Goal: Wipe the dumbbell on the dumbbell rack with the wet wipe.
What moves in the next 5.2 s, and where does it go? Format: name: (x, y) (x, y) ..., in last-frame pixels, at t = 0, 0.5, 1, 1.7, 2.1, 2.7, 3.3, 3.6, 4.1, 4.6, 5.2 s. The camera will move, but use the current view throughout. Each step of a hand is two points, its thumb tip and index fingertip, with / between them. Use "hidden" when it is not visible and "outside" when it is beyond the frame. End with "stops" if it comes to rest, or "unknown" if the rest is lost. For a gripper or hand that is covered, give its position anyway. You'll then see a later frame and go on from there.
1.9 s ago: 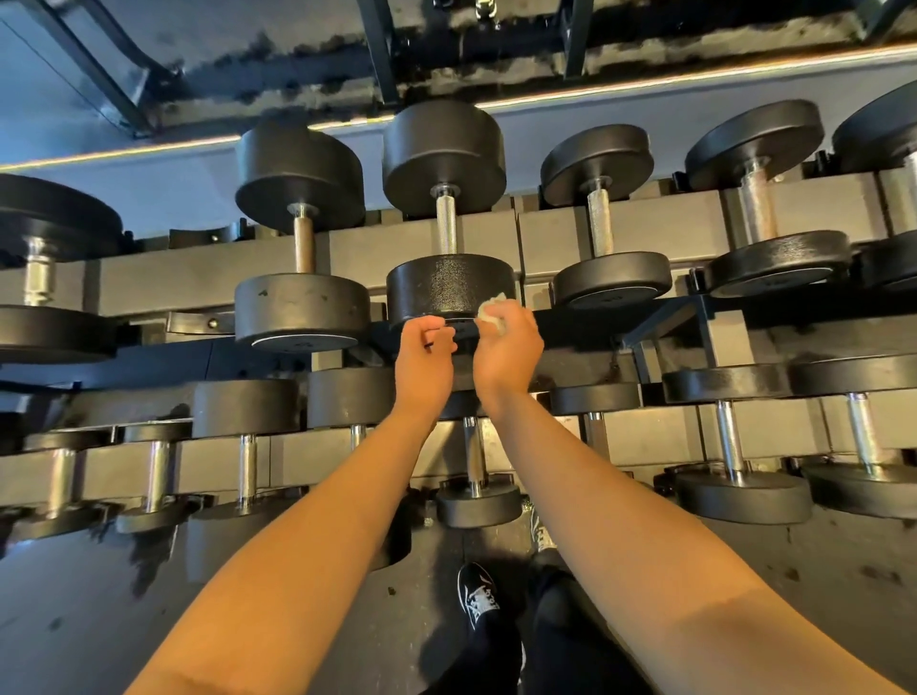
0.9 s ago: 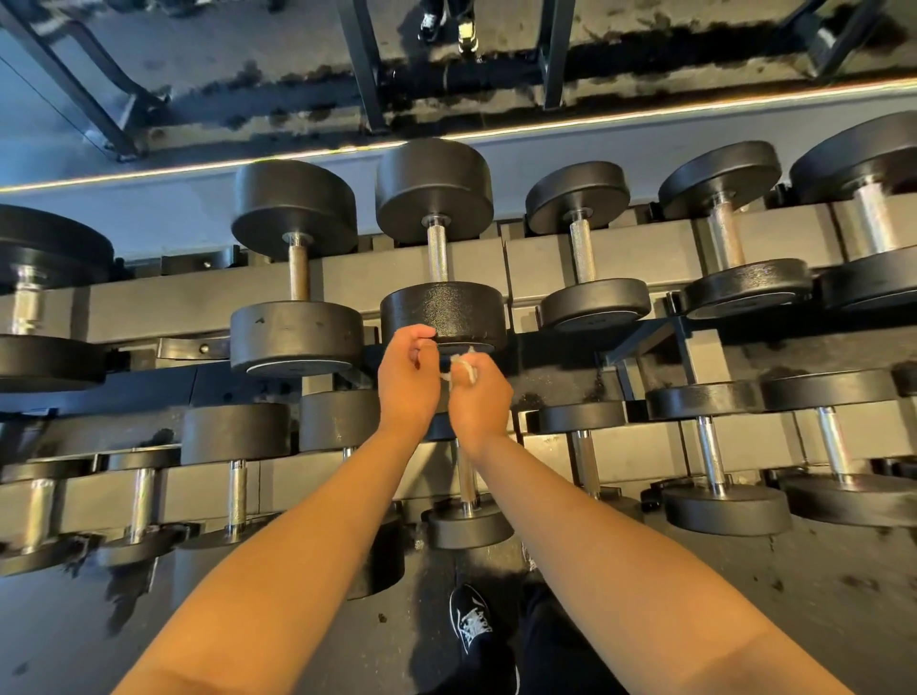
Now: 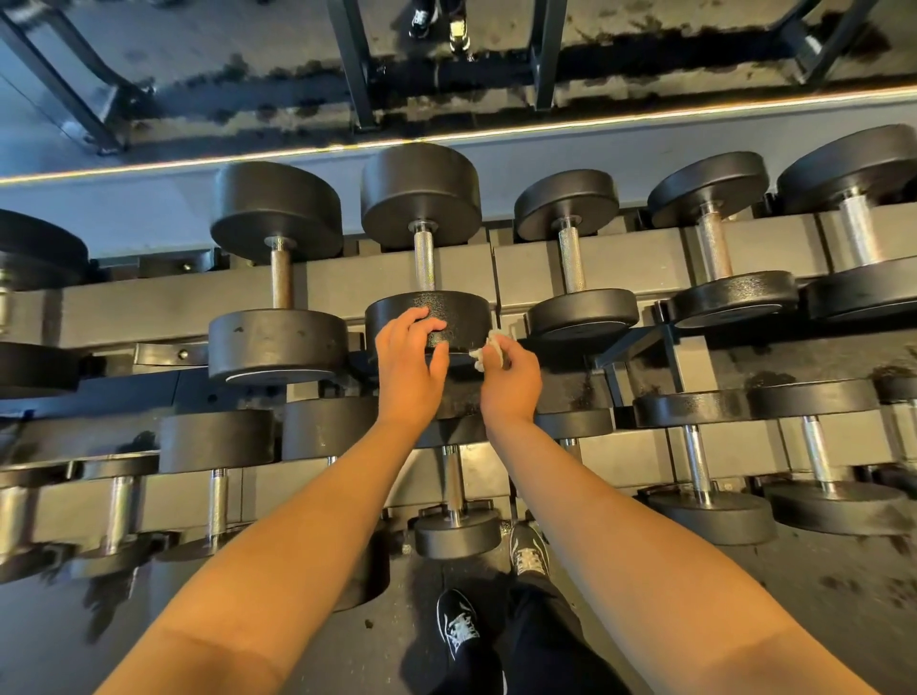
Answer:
white wet wipe: (489, 351) (446, 354) (416, 451) (436, 471) (445, 466) (448, 466) (449, 489) (449, 501) (453, 464) (452, 479) (458, 486)
left hand: (444, 346)/(439, 324) (428, 368)/(422, 335) (408, 456)/(415, 456) (426, 482)/(431, 476) (450, 471)/(446, 469) (444, 473)/(444, 480) (447, 486)/(444, 494) (451, 511)/(451, 514) (458, 496)/(450, 473) (435, 502)/(435, 474) (435, 500)/(433, 472)
right hand: (490, 346)/(494, 336) (443, 358)/(443, 341) (427, 443)/(418, 433) (465, 482)/(452, 478) (464, 487)/(455, 482) (471, 486)/(465, 475) (469, 488)/(463, 478) (466, 489)/(460, 479) (470, 469)/(462, 462) (461, 480)/(450, 482) (457, 478)/(443, 482)

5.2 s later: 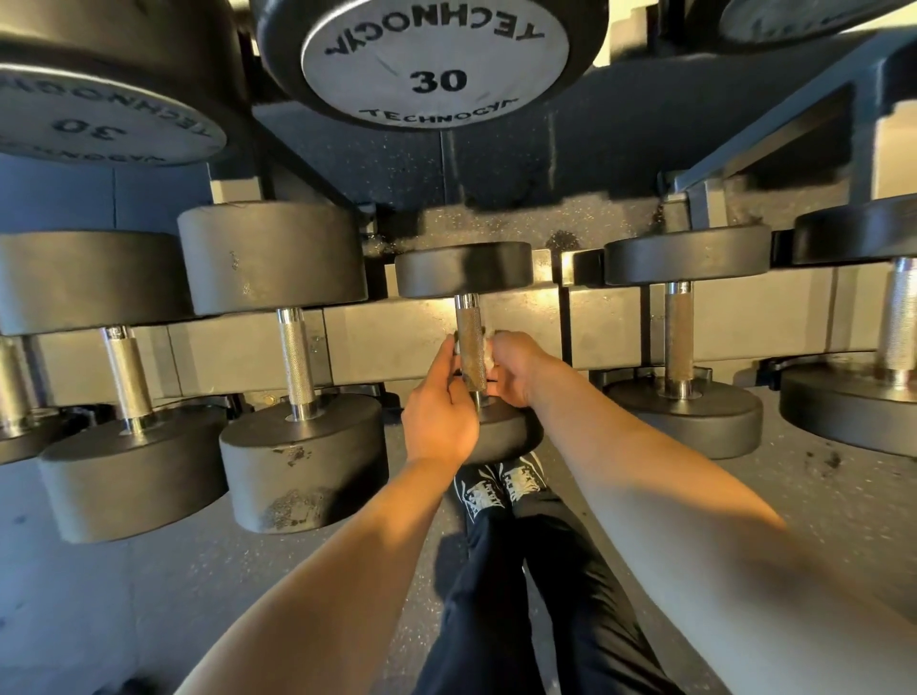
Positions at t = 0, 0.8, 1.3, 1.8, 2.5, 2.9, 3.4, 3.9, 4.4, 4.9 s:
white wet wipe: (487, 354) (492, 356) (486, 378) (484, 362) (462, 312) (480, 344) (466, 315) (471, 324) (473, 328) (476, 373)
left hand: (452, 376)/(447, 333) (450, 378)/(447, 334) (444, 378)/(445, 334) (446, 377)/(451, 340) (447, 376)/(446, 337) (462, 370)/(455, 326) (444, 321)/(453, 307) (464, 318)/(475, 332) (473, 319)/(483, 334) (477, 390)/(475, 395)
right hand: (486, 342)/(463, 347) (475, 357)/(469, 373) (483, 390)/(485, 388) (497, 361)/(496, 377) (471, 296)/(467, 310) (478, 345)/(487, 336) (507, 343)/(499, 322) (506, 346)/(489, 331) (516, 350)/(493, 332) (513, 353)/(496, 334)

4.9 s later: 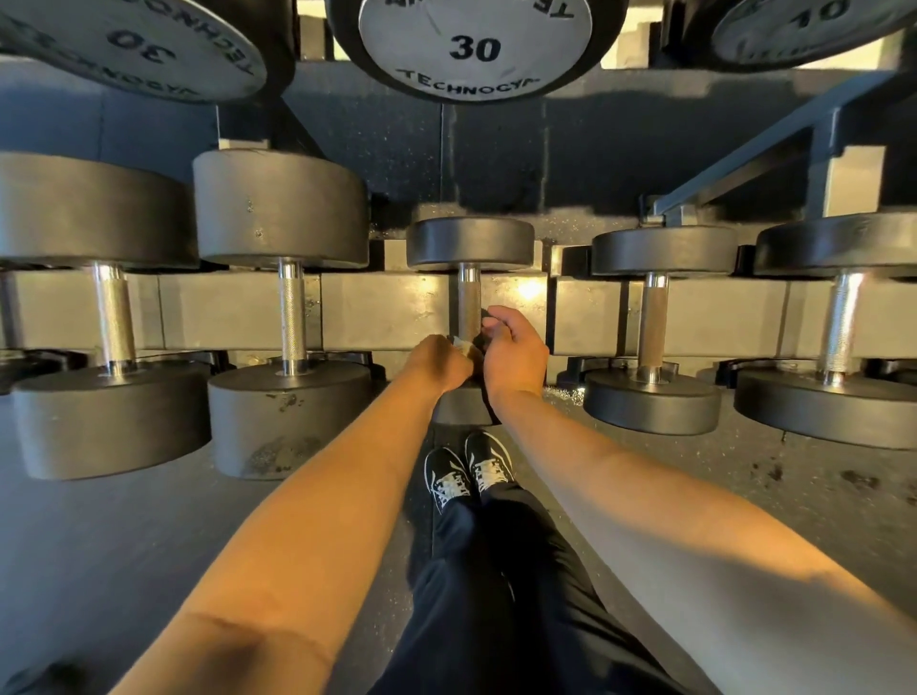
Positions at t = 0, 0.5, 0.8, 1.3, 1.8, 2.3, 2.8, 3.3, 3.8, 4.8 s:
white wet wipe: (464, 348) (441, 327) (457, 343) (461, 294) (470, 335) (465, 282) outside outside outside outside
left hand: (464, 364)/(461, 369) (443, 349)/(441, 335) (465, 359)/(470, 346) (460, 295)/(465, 291) (472, 336)/(473, 338) (462, 281)/(461, 269) outside unknown
right hand: (503, 329)/(487, 310) (505, 331)/(490, 314) (508, 335)/(487, 321) (504, 324)/(490, 308) (501, 333)/(487, 315) (485, 285)/(466, 262) outside outside outside outside

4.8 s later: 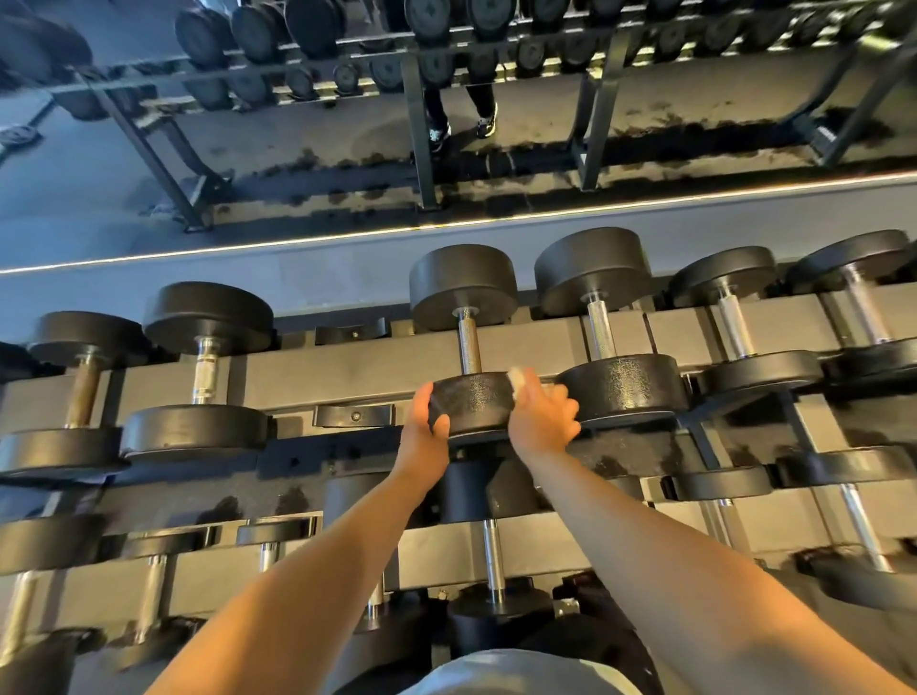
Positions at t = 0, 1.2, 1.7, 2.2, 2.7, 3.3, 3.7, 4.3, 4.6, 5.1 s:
white wet wipe: (516, 381) (471, 401) (461, 397) (434, 365) (461, 317) (470, 346) (472, 350) (472, 361) (480, 350) (477, 333)
left hand: (450, 421)/(437, 386) (468, 434)/(464, 382) (468, 412)/(452, 379) (423, 375)/(436, 383) (461, 316)/(446, 320) (461, 348)/(461, 358) (462, 357)/(462, 361) (461, 360)/(463, 365) (470, 349)/(472, 352) (480, 362)/(478, 325)
right hand: (524, 395)/(529, 372) (533, 405)/(524, 379) (502, 396)/(516, 373) (483, 356)/(481, 355) (479, 347)/(472, 355) (481, 343)/(474, 352) (494, 338)/(481, 340) (494, 331)/(483, 334) (499, 323)/(497, 320) (483, 344)/(478, 330)

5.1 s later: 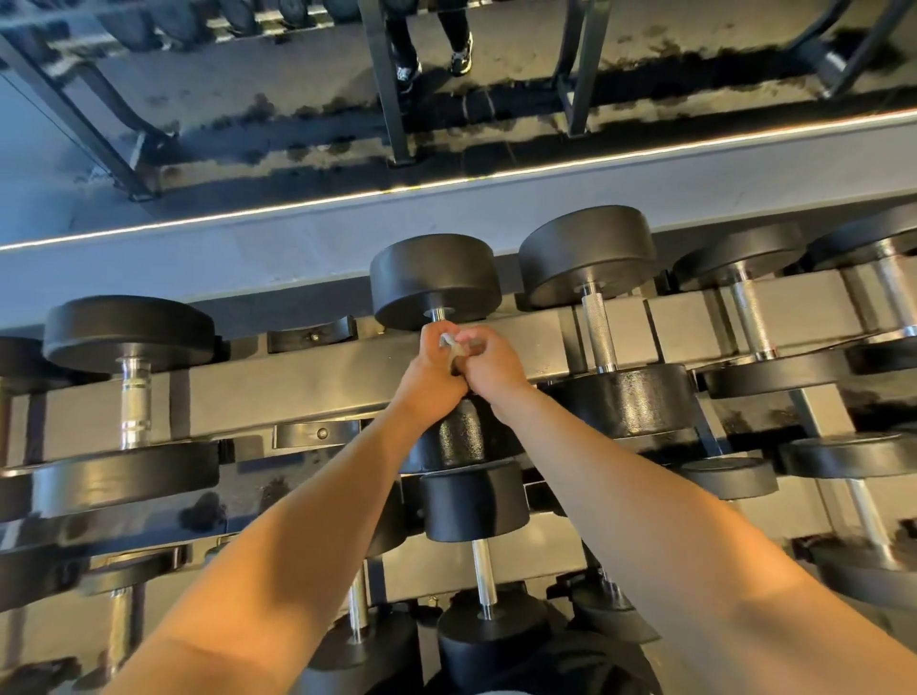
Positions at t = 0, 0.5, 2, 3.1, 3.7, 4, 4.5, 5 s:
white wet wipe: (453, 344) (431, 326) (424, 325) (450, 366) (444, 384) (446, 375) (446, 371) (440, 319)
left hand: (457, 380)/(453, 334) (423, 368)/(431, 341) (420, 363)/(420, 332) (413, 359)/(421, 338) (409, 376)/(421, 364) (405, 378)/(423, 367) (443, 362)/(446, 356) (437, 331)/(446, 316)
right hand: (461, 356)/(453, 339) (429, 315)/(439, 320) (436, 313)/(441, 326) (460, 360)/(466, 364) (436, 382)/(454, 376) (432, 385)/(448, 378) (433, 383)/(435, 384) (453, 361)/(445, 363)

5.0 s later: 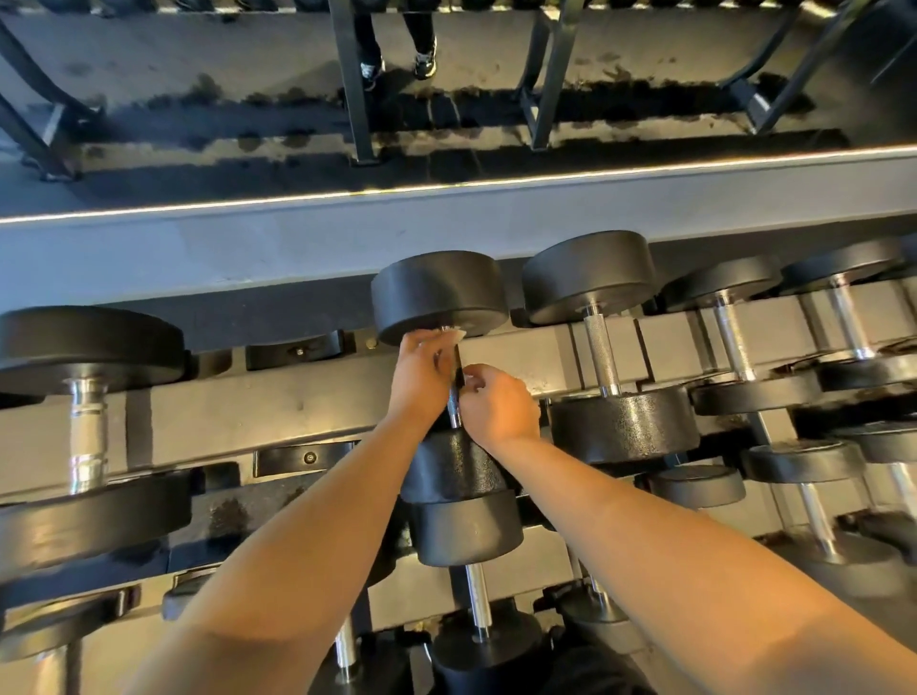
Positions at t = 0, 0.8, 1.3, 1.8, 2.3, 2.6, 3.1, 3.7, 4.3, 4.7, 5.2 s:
white wet wipe: (449, 338) (448, 411) (445, 376) (441, 340) (454, 357) (456, 344) (462, 351) (458, 342) (453, 333) hidden hidden
left hand: (445, 351)/(453, 335) (435, 419)/(450, 422) (451, 416)/(472, 412) (442, 347)/(443, 341) (461, 353)/(460, 350) (463, 342)/(468, 341) (464, 353)/(476, 346) (450, 398)/(457, 412) (455, 332)/(460, 328) (459, 390)/(458, 400) (445, 404)/(443, 404)
right hand: (468, 385)/(458, 385) (483, 382)/(463, 377) (486, 382)/(468, 378) (487, 379)/(472, 380) (473, 384)/(467, 373) (467, 384)/(466, 373) (474, 382)/(469, 374) (484, 379)/(473, 368) (474, 385)/(468, 373) (481, 374)/(470, 366) (473, 381)/(457, 378)

